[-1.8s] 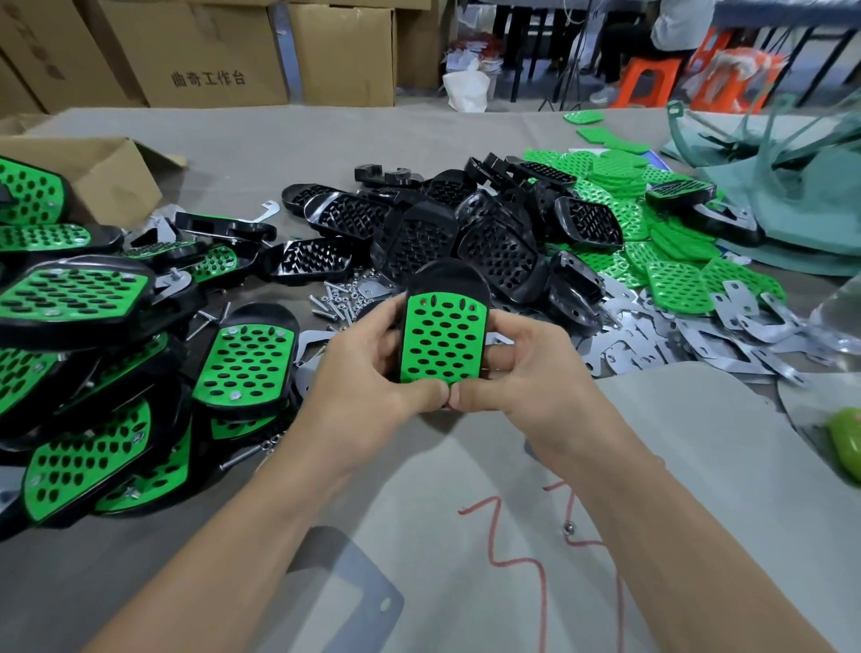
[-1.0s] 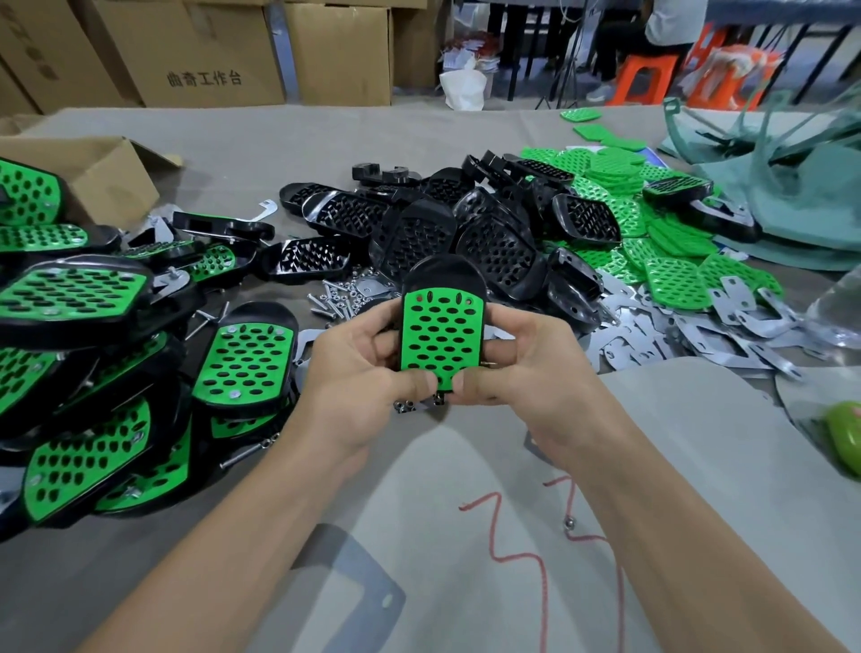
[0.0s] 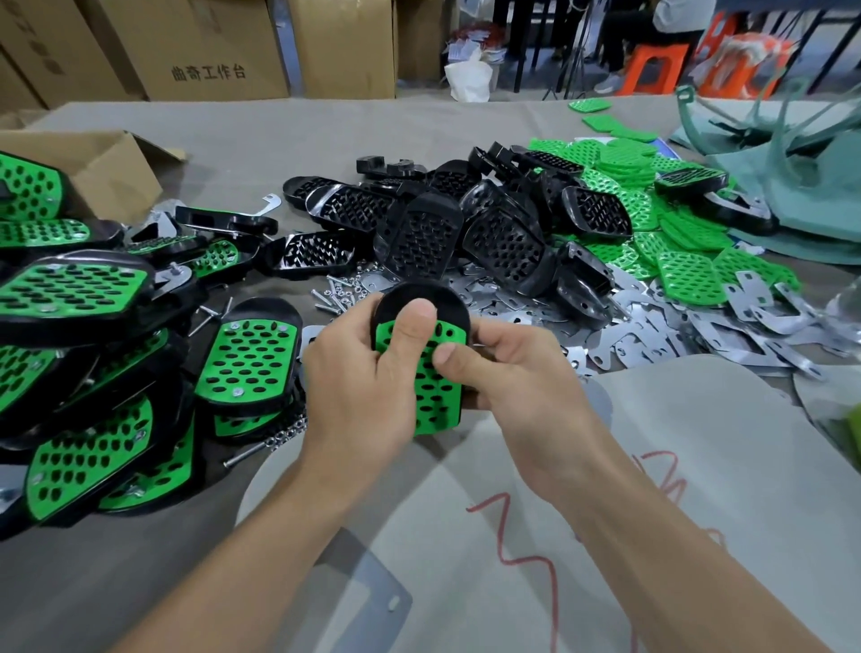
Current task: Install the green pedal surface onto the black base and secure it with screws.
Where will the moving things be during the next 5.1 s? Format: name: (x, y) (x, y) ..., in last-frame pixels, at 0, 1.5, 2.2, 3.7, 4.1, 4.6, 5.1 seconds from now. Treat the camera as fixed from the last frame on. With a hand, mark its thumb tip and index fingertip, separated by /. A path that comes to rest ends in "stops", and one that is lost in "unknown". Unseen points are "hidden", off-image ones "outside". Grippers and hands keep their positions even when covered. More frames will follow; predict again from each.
black pedal base with green perforated plate: (421, 357) (451, 326) (447, 321) (431, 367) stops
silver screw: hidden hidden hidden (461, 320) (458, 316) (457, 339) (457, 340)
left hand: (421, 293)/(414, 335) (444, 382)/(439, 293) (423, 347)/(434, 296) (454, 342)/(446, 321) (447, 345)/(443, 322) (448, 343)/(447, 328) (444, 348)/(448, 320)
right hand: (435, 357)/(421, 346) (461, 398)/(450, 302) (506, 325)/(501, 271) (476, 325)/(473, 328) (471, 324)/(468, 315) (469, 340)/(466, 332) (459, 345)/(462, 335)

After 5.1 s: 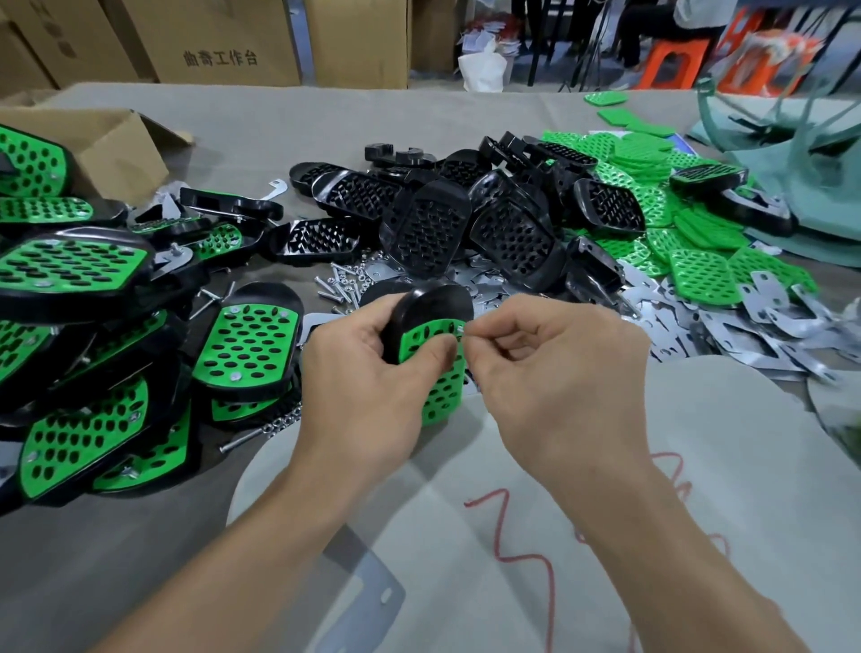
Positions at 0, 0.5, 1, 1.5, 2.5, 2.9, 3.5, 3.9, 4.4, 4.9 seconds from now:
black pedal base with green perforated plate: (429, 353) (424, 351) (426, 358) (409, 340) (424, 346) (446, 354) (378, 282) (418, 308) (433, 334) (429, 348)
silver screw: (460, 331) (457, 330) (460, 341) (444, 318) hidden hidden (403, 245) (450, 282) (468, 320) (460, 346)
silver screw: hidden hidden hidden hidden hidden hidden hidden hidden (497, 350) (494, 302)
left hand: (447, 339)/(452, 310) (456, 332)/(450, 304) (448, 343)/(451, 311) (432, 320)/(435, 290) (449, 330)/(450, 289) (460, 333)/(463, 320) (368, 286)/(383, 276) (413, 316)/(429, 303) (443, 337)/(442, 322) (444, 330)/(431, 342)
right hand: (462, 336)/(465, 326) (444, 354)/(472, 333) (458, 366)/(436, 309) (445, 325)/(455, 313) (457, 300)/(473, 361) (461, 291)/(515, 367) (561, 314)/(540, 314) (534, 350)/(518, 360) (521, 344)/(515, 360) (514, 305)/(507, 313)

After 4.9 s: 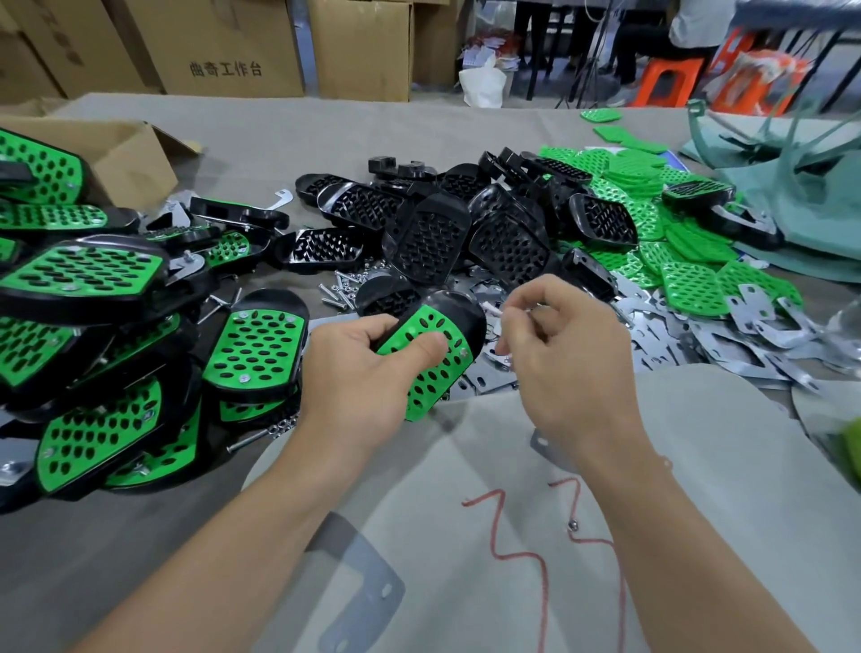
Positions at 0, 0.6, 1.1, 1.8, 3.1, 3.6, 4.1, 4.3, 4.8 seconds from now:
black pedal base with green perforated plate: (429, 353) (432, 361) (425, 348) (428, 361) (444, 352) (441, 355) (465, 318) (475, 311) (468, 319)
silver screw: (459, 351) hidden hidden hidden hidden (479, 353) hidden hidden hidden
silver screw: (492, 310) (455, 330) (445, 339) (447, 343) (447, 317) (445, 317) (484, 282) (496, 277) (493, 286)
left hand: (444, 336)/(431, 347) (455, 345)/(417, 380) (436, 348)/(394, 384) (465, 352)/(395, 393) (459, 335)/(437, 354) (457, 334)/(444, 349) (460, 324)/(453, 314) (443, 328)/(451, 315) (420, 309)/(442, 317)
right hand: (511, 313)/(504, 320) (464, 329)/(473, 335) (455, 357)/(460, 359) (437, 352)/(442, 323) (474, 349)/(457, 325) (469, 368)/(448, 327) (493, 331)/(480, 298) (498, 324)/(491, 301) (487, 338)/(484, 315)

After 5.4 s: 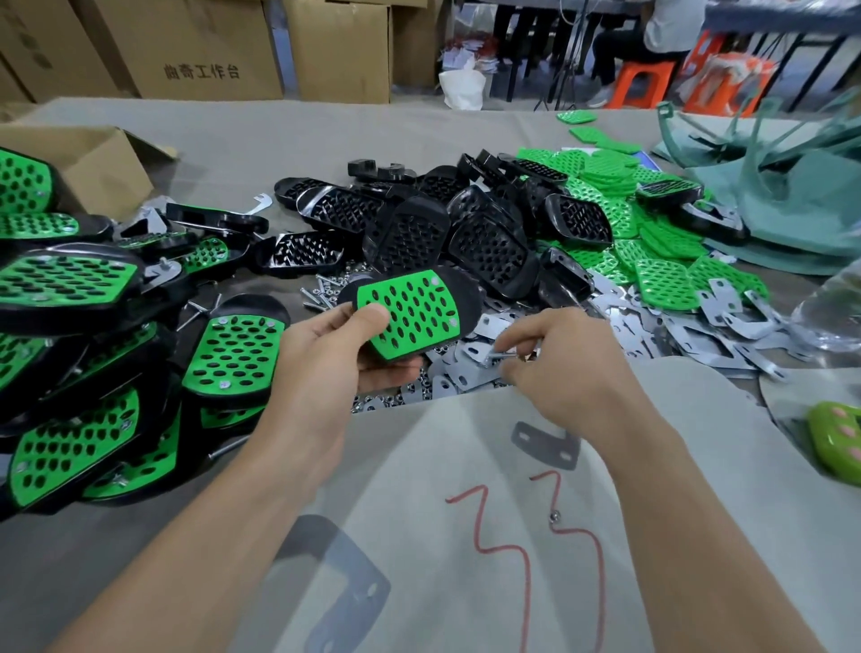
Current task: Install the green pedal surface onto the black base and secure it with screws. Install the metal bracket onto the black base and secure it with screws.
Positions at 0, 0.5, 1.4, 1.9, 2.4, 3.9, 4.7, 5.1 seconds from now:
black pedal base with green perforated plate: (418, 311) (426, 319) (427, 327) (451, 328) (456, 346) (452, 468) (461, 473) (461, 469)
silver screw: (447, 323) hidden hidden hidden hidden (484, 426) (486, 436) (487, 433)
silver screw: (430, 279) (443, 282) (465, 295) (479, 303) (492, 322) hidden (498, 483) (498, 481)
silver screw: (503, 355) (430, 336) (422, 350) hidden hidden (406, 456) stops
left hand: (379, 314)/(398, 314) (422, 353)/(426, 314) (409, 373)/(441, 329) (425, 380)/(451, 326) (432, 361)/(448, 316) (381, 531)/(410, 493) (434, 517)/(437, 445) (438, 520)/(439, 424)
right hand: (506, 360)/(495, 352) (446, 347)/(446, 346) (434, 358)/(436, 365) (412, 359)/(480, 246) (434, 331)/(458, 310) (551, 512)/(465, 465) (547, 421)/(572, 426) (572, 373)/(567, 351)

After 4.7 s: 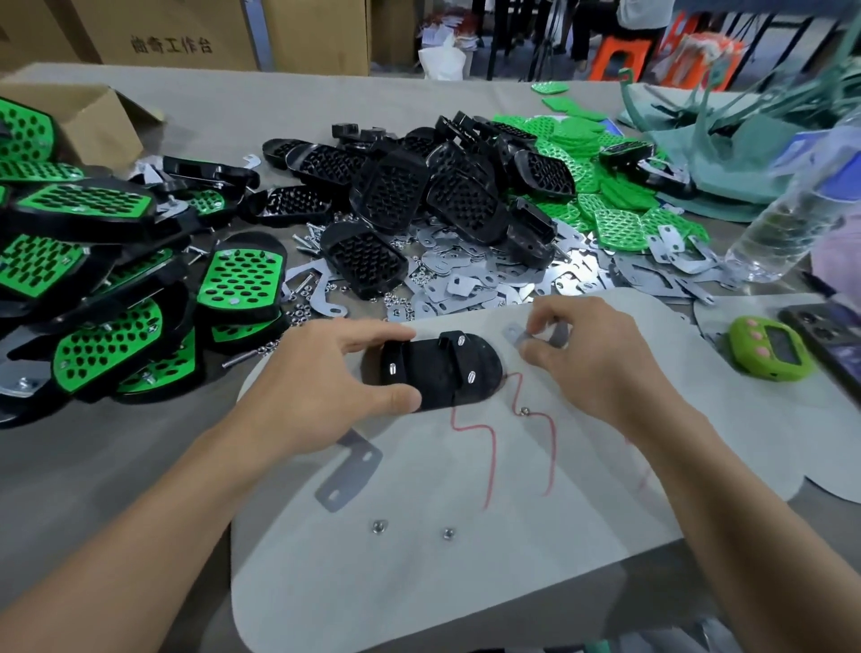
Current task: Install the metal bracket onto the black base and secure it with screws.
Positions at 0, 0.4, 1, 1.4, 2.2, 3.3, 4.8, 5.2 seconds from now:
hook-shaped metal bracket: hidden hidden hidden hidden (590, 269) (513, 246) (445, 331) (437, 371)
left hand: (418, 404)/(419, 342) (421, 407)/(421, 329) (420, 398)/(420, 327) (415, 341)/(420, 329) (442, 291)/(458, 293) (467, 271)/(468, 221) (411, 324)/(408, 248) (392, 358)/(399, 347)
right hand: (513, 334)/(533, 338) (534, 296)/(531, 280) (507, 283)/(504, 280) (560, 261)/(532, 262) (600, 279)/(587, 265) (544, 235)/(548, 213) (489, 328)/(485, 304) (475, 349)/(474, 340)

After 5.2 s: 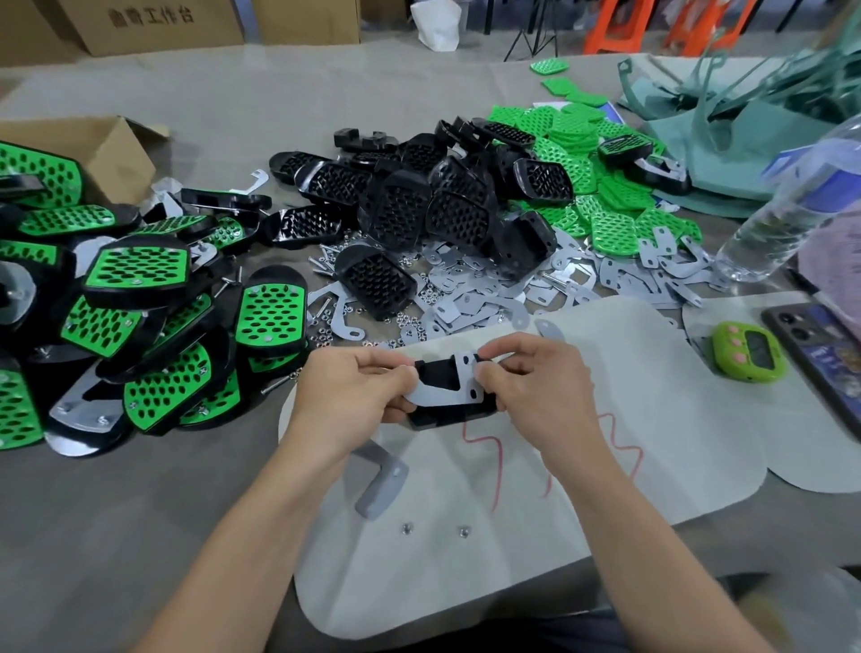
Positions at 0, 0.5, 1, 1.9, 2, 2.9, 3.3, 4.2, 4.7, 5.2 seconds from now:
left hand: (408, 382)/(414, 374) (421, 374)/(429, 364) (424, 370)/(420, 368) (427, 377)/(411, 376) (425, 380)/(408, 372) (411, 393)/(416, 369) (409, 392)/(416, 369) (407, 412)/(412, 377) (402, 399)/(412, 372) (422, 415)/(423, 365)
right hand: (480, 369)/(479, 363) (479, 365)/(475, 360) (480, 364)/(476, 364) (481, 364)/(477, 356) (479, 368)/(472, 356) (485, 385)/(462, 358) (451, 397)/(453, 342) (417, 422)/(428, 408) (418, 417)/(421, 386) (484, 387)/(469, 358)

